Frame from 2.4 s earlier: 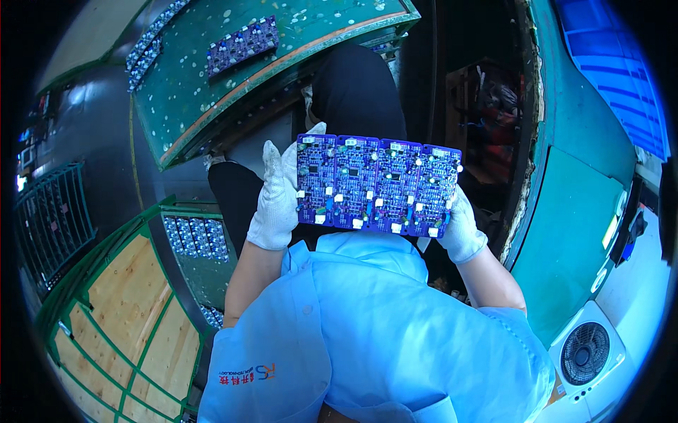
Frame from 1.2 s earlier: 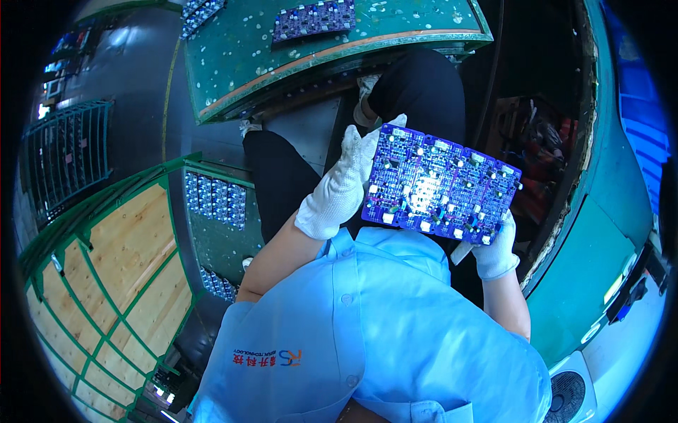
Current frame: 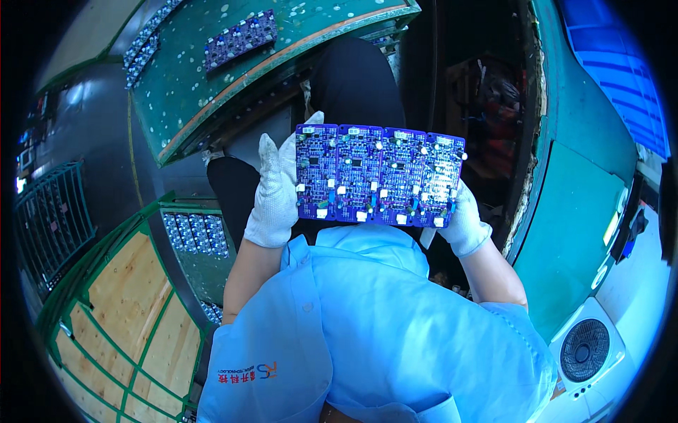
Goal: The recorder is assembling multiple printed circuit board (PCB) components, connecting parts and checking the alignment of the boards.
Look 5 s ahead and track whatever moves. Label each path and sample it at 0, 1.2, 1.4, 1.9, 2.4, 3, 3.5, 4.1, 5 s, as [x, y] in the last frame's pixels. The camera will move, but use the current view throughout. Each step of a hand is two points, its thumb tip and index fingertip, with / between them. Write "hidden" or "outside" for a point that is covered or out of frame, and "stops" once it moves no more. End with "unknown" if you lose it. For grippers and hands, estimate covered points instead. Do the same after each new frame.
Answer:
purple four-section circuit board panel: [380, 176] [382, 184] [382, 184] [389, 176] [391, 171] [394, 171] [393, 172] [396, 180] [393, 182]
left hand: [259, 136]/[320, 119] [243, 155]/[310, 123] [244, 154]/[311, 124] [262, 145]/[327, 123] [291, 148]/[319, 124] [296, 151]/[322, 126] [287, 150]/[321, 127] [265, 145]/[334, 125] [267, 143]/[334, 127]
right hand: [447, 169]/[422, 164] [450, 176]/[425, 162] [449, 178]/[425, 163] [454, 173]/[434, 163] [452, 169]/[436, 160] [455, 167]/[436, 159] [457, 169]/[437, 161] [457, 177]/[434, 164] [438, 190]/[422, 180]

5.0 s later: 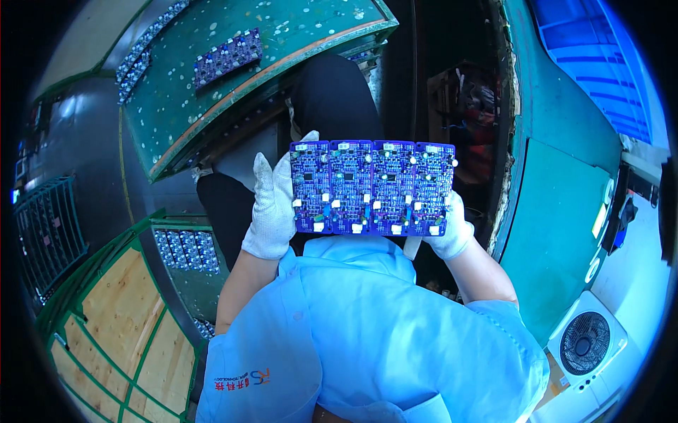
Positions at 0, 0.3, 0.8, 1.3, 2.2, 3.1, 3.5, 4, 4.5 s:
purple four-section circuit board panel: [373, 188] [376, 186] [384, 186] [393, 176] [393, 180] [356, 206] [361, 200] [362, 200] [366, 200]
small metal blade with white handle: [413, 245] [415, 243] [416, 244] [425, 241] [423, 241] [458, 188] [461, 181] [458, 176] [460, 174]
left hand: [253, 155]/[315, 139] [254, 154]/[317, 138] [245, 157]/[317, 131] [257, 140]/[334, 124] [335, 189]/[345, 180] [293, 199]/[300, 183] [283, 183]/[300, 173] [279, 186]/[301, 179] [282, 189]/[304, 174]
right hand: [418, 194]/[402, 186] [430, 185]/[415, 172] [430, 193]/[418, 172] [443, 192]/[435, 169] [414, 207]/[421, 178] [443, 183]/[432, 187] [448, 179]/[430, 179] [452, 172]/[424, 165] [454, 171]/[430, 165]

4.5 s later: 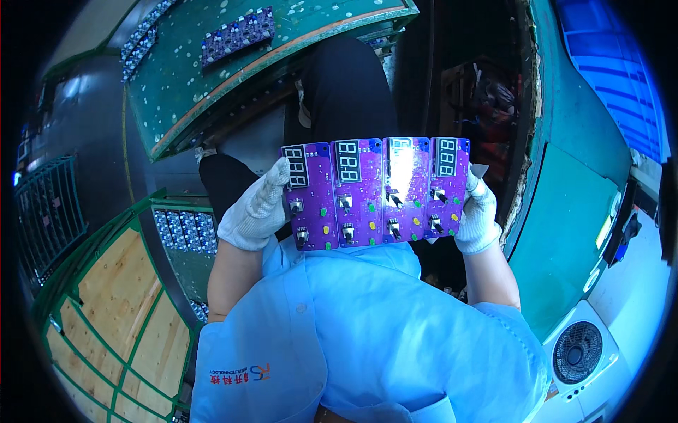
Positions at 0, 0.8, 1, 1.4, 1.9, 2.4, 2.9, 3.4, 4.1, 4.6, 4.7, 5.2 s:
purple four-section circuit board panel: [379, 191] [384, 188] [384, 186] [383, 184] [389, 184] [390, 174] [387, 175] [384, 176] [381, 177] [385, 185] [386, 185] [377, 174]
small metal blade with white handle: [478, 172] [479, 176] [479, 176] [479, 175] [478, 172] [472, 165] [458, 165] [464, 165] [469, 168] [468, 167] [465, 167] [475, 179]
left hand: [290, 174]/[314, 160] [280, 162]/[315, 150] [286, 158]/[320, 152] [288, 164]/[322, 155] [295, 169]/[317, 154] [293, 177]/[304, 158] [293, 172]/[306, 166] [266, 164]/[327, 168] [258, 161]/[311, 153] [250, 173]/[305, 165] unknown
right hand: [472, 169]/[446, 160] [488, 162]/[453, 154] [474, 169]/[449, 157] [467, 170]/[451, 156] [466, 169]/[451, 154] [460, 161]/[448, 153] [448, 160]/[436, 153] [455, 163]/[443, 152] [461, 164]/[444, 152] [458, 163]/[440, 151] [457, 163]/[439, 150] [461, 177]/[446, 154]

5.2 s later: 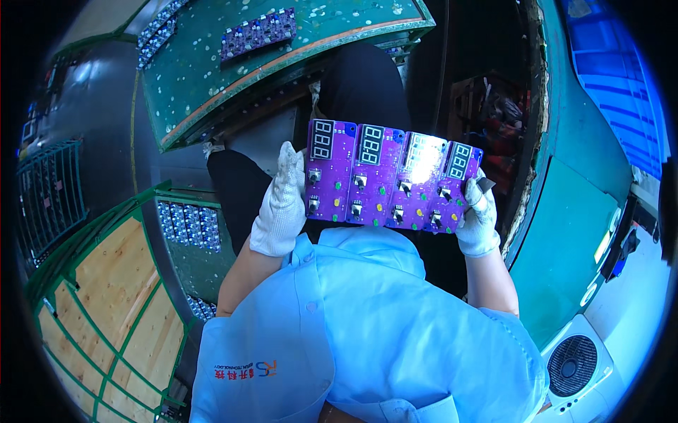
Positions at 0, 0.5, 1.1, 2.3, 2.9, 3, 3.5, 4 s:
small metal blade with white handle: [483, 187] [483, 187] [485, 184] [449, 224] stops
left hand: [275, 148]/[324, 145] [274, 146]/[318, 145] [273, 148]/[322, 146] [301, 159]/[318, 146] stops
right hand: [470, 184]/[457, 162] [469, 183]/[456, 165] [471, 179]/[456, 160] [458, 164]/[448, 162] [456, 161]/[445, 161] [457, 162]/[444, 161] [461, 164]/[446, 160] [463, 166]/[452, 161]

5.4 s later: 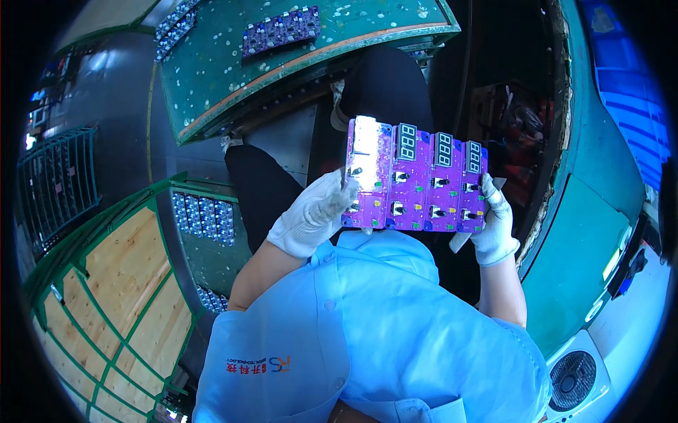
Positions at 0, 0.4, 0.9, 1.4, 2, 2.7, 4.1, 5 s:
purple four-section circuit board panel: [422, 178] [419, 177] [420, 177] [416, 178] [417, 174] [390, 169] [335, 181] [337, 189]
small metal blade with white handle: [463, 238] [461, 237] [462, 238] [462, 240] [462, 241] [472, 229] [339, 219] [341, 195]
left hand: [348, 187]/[375, 172] [325, 151]/[377, 161] [325, 149]/[381, 163] [323, 156]/[365, 158] [326, 150]/[353, 153] [342, 182]/[372, 170] [311, 218]/[318, 193] [312, 220]/[320, 175]
right hand: [489, 179]/[478, 174] [487, 177]/[477, 173] [489, 178]/[477, 174] [487, 181]/[475, 174] [489, 184]/[476, 171] [519, 169]/[483, 163] [340, 224]/[360, 211] [340, 204]/[348, 178]

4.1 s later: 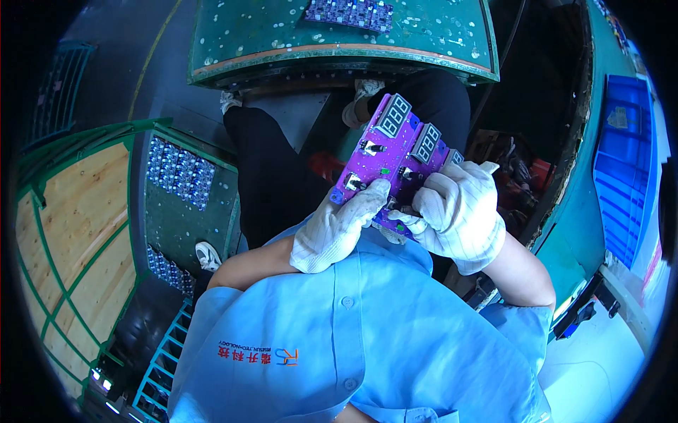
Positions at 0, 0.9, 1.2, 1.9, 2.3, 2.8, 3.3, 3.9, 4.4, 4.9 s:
purple four-section circuit board panel: [408, 174] [411, 182] [404, 177] [404, 177] [390, 146] [373, 141] [368, 142] [394, 160] [391, 159] [389, 157]
small metal blade with white handle: [408, 210] [423, 189] [422, 186] [449, 184] [429, 169] [396, 166] [389, 168] [397, 173] [394, 170] [442, 162]
left hand: [371, 202]/[385, 181] [380, 205]/[392, 164] [368, 212]/[380, 185] [396, 185]/[407, 148] [372, 208]/[377, 203] [332, 185]/[357, 192] [344, 199]/[360, 200] [356, 189]/[380, 163] [339, 187]/[365, 172] [355, 194]/[383, 161]
right hand: [407, 216]/[432, 208] [419, 197]/[436, 176] [412, 198]/[439, 179] [434, 191]/[459, 168] [403, 179]/[433, 160] [372, 177]/[408, 161] [375, 172]/[407, 162] [385, 179]/[419, 155] [397, 175]/[416, 162] [403, 194]/[450, 149]

